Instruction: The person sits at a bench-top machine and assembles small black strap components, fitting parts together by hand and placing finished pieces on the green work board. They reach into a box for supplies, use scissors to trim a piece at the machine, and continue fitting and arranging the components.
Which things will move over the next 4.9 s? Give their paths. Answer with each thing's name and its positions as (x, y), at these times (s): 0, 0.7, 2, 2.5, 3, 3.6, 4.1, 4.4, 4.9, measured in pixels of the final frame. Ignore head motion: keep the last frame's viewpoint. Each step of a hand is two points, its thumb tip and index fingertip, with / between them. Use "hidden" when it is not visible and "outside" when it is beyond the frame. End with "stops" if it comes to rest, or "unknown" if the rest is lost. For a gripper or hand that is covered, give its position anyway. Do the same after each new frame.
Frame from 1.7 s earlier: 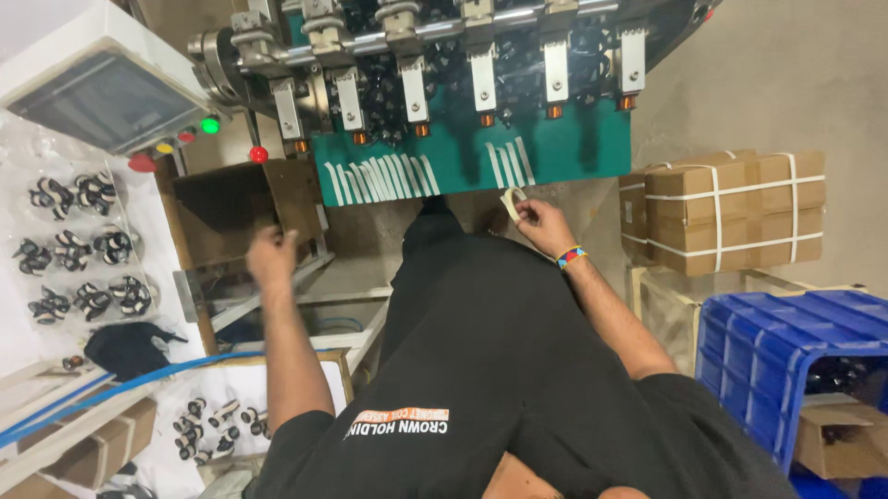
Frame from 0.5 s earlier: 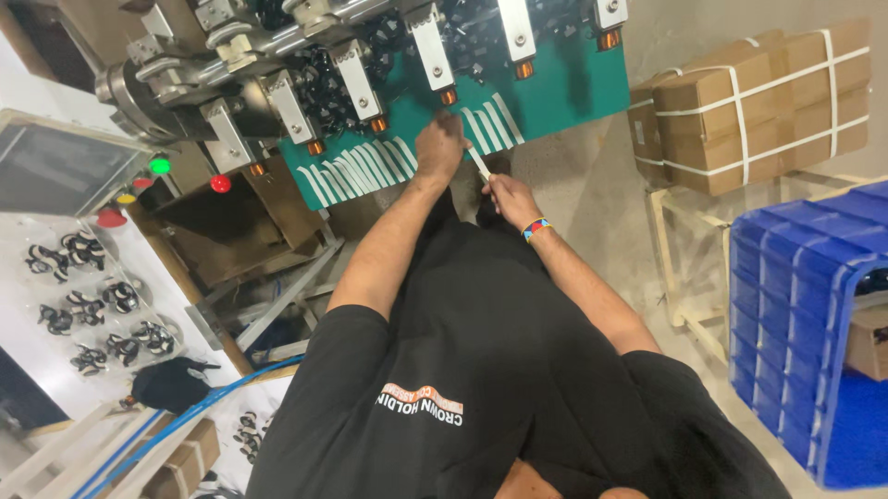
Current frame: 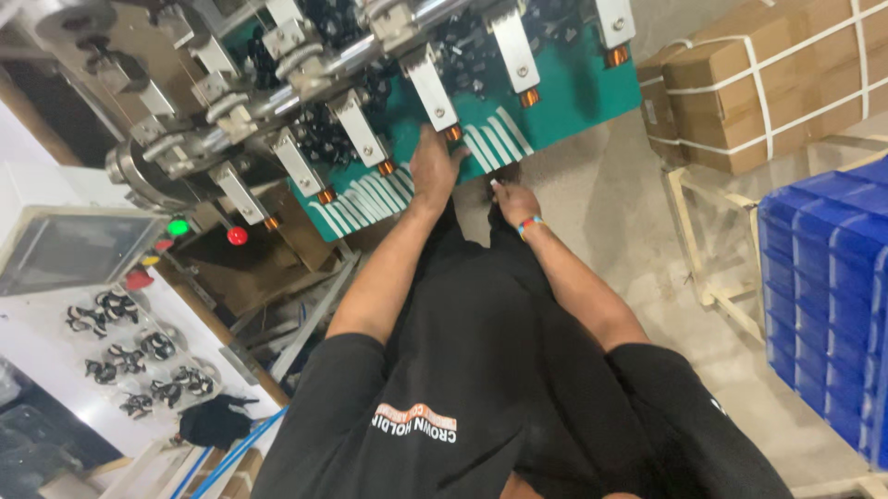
roll of white tape: (498, 191) (491, 203) (481, 205) (472, 227) (462, 206) (455, 207) (458, 225) (449, 205) (406, 157)
left hand: (480, 140)/(449, 111) (474, 139)/(450, 113) (455, 144)/(440, 130) (467, 197)/(453, 188) (441, 168)/(418, 142) (431, 157)/(410, 133) (420, 156)/(417, 155) (421, 157)/(405, 140) (416, 248)/(408, 248)
right hand: (471, 170)/(477, 185) (467, 176)/(471, 198) (463, 179)/(465, 201) (448, 212)/(445, 215) (440, 198)/(446, 203) (428, 190)/(434, 204) (440, 202)/(437, 221) (424, 187)/(430, 196) (412, 183)/(406, 177)

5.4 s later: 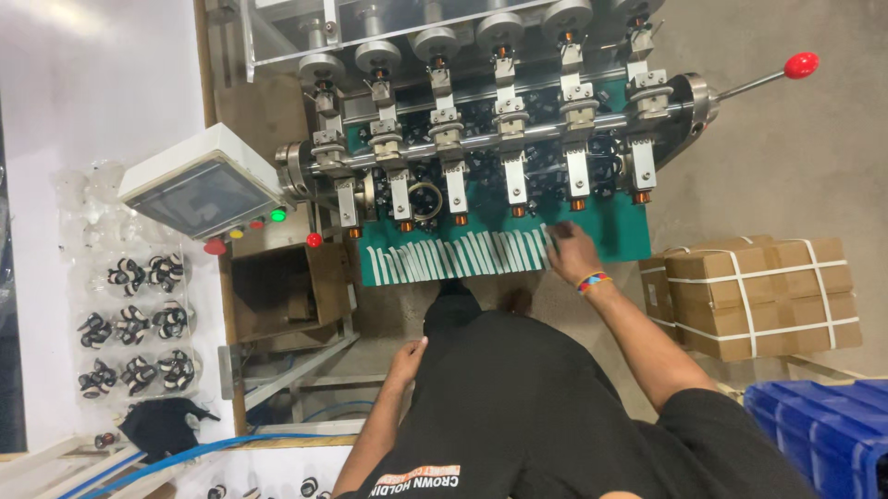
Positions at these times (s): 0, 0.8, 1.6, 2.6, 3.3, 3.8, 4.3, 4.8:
black-handled scissors: hidden hidden (685, 234) (700, 93) (791, 79) (669, 86) (648, 116) (689, 130)
left hand: (434, 325)/(432, 333) (425, 309)/(412, 327) (505, 226)/(508, 231) (630, 81)/(615, 91) (654, 82)/(649, 70) (574, 56)/(562, 66) (562, 53)/(557, 51) (602, 77)/(596, 79)

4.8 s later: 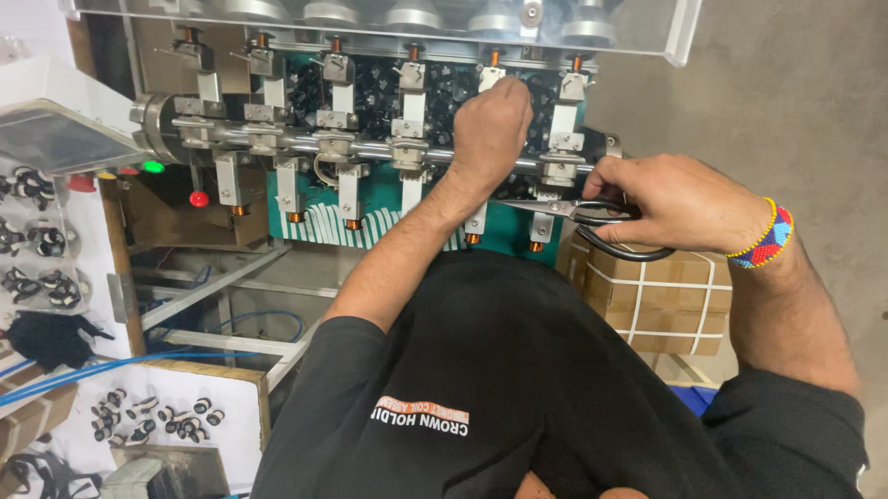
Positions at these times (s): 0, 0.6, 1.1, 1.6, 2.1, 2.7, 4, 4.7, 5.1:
black-handled scissors: (580, 213) (450, 142) (542, 205) (397, 126) (441, 187) (365, 140) (313, 179) (355, 226) (365, 238)
left hand: (533, 101)/(525, 100) (398, 82)/(391, 84) (446, 93)/(440, 93) (336, 82)/(325, 88) (345, 90)/(339, 89) (264, 64)/(262, 70) (206, 86)/(197, 93) (320, 95)/(329, 68) (271, 72)/(271, 56)
right hand: (593, 233)/(591, 189) (468, 166)/(471, 121) (559, 224)/(555, 184) (419, 156)/(420, 106) (461, 206)/(456, 166) (386, 180)/(390, 122) (332, 204)/(329, 157) (363, 257)/(367, 207) (374, 267)/(382, 219)

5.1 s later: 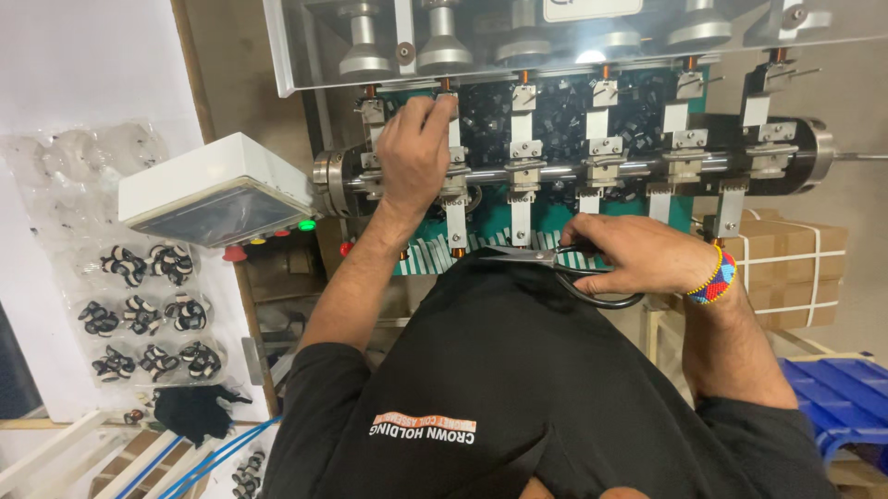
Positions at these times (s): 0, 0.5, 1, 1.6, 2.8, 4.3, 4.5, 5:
black-handled scissors: (555, 261) (557, 263) (507, 205) (445, 189) hidden hidden hidden hidden
copper coil on black bobbin: (713, 242) (713, 242) (713, 242) (713, 242) (713, 242) (629, 317) (585, 308) (543, 324)
left hand: (445, 114)/(451, 99) (456, 140)/(462, 127) (421, 130)/(415, 122) (356, 124)/(348, 122) (440, 119)/(433, 124) (626, 328)/(641, 304) (570, 308)/(580, 286) (530, 314)/(539, 295)
right hand: (576, 288)/(566, 239) (577, 290)/(567, 242) (531, 246)/(528, 191) (471, 213)/(467, 176) (622, 192)/(632, 170) (622, 282)/(628, 315) (593, 284)/(591, 320) (558, 303)/(556, 309)

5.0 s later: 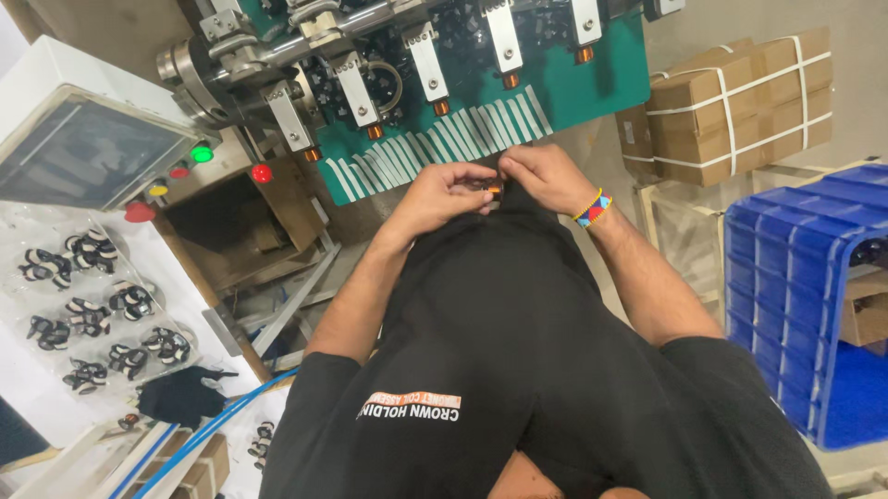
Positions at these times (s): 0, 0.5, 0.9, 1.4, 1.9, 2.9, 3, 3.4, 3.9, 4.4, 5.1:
copper coil on black bobbin: (491, 189) (522, 123) (497, 140) (504, 131) (465, 152) (465, 179) (470, 173) (531, 150) (573, 126) (590, 64) (592, 67)
copper coil on black bobbin: (586, 54) (586, 54) (586, 54) (586, 54) (586, 54) (586, 54) (586, 54) (586, 54) (586, 54) (580, 62) (572, 73)
white tape strip: (538, 109) (538, 109) (538, 109) (524, 157) (485, 165) (473, 178) (479, 172) (533, 149) (569, 128) (586, 67) (595, 67)
left hand: (482, 190)/(488, 170) (509, 140)/(505, 118) (497, 158)/(480, 138) (506, 155)/(484, 112) (477, 167)/(468, 138) (471, 194)/(461, 129) (475, 189)/(466, 128) (518, 162)/(517, 141) (534, 125)/(529, 126) (588, 29)/(560, 4) (552, 118)/(548, 106)
right hand: (504, 163)/(506, 174) (516, 176)/(511, 180) (525, 86)/(520, 71) (525, 148)/(516, 132) (501, 186)/(498, 180) (480, 170)/(480, 162) (487, 167)/(487, 160) (537, 162)/(535, 137) (566, 142)/(567, 123) (576, 80)/(578, 54) (557, 63)/(546, 90)

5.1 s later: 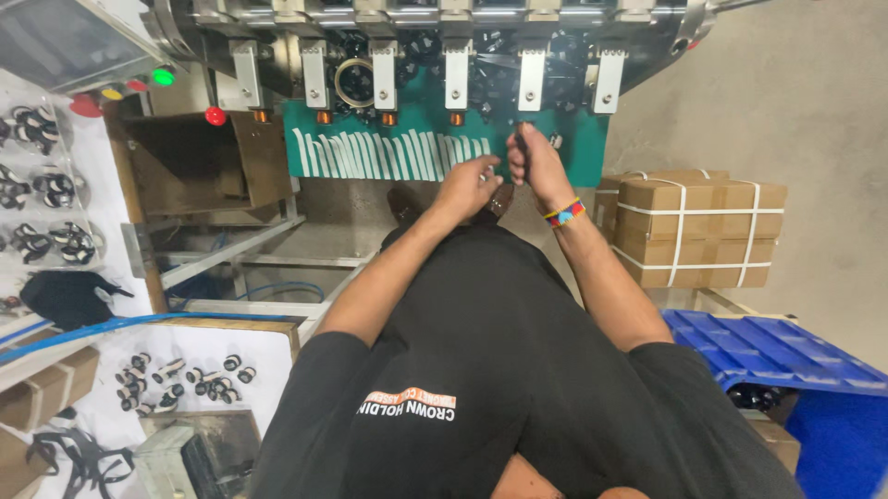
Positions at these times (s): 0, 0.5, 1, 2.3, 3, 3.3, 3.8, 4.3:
copper coil on black bobbin: (520, 140) (405, 183) (415, 177) (441, 175) (399, 203) (409, 202) (479, 202) (558, 153)
white tape strip: (487, 148) (487, 148) (487, 148) (455, 208) (403, 203) (421, 203) (484, 204) (505, 187)
left hand: (504, 173)/(504, 161) (414, 195)/(420, 166) (424, 190)/(428, 165) (442, 198)/(445, 163) (402, 202)/(425, 192) (416, 218)/(428, 162) (482, 199)/(474, 179) (478, 116)/(480, 117)
right hand: (523, 127)/(508, 147) (440, 188)/(434, 217) (431, 202)/(435, 206) (451, 182)/(451, 160) (433, 198)/(434, 187) (437, 200)/(440, 190) (492, 210)/(495, 195) (535, 152)/(548, 136)

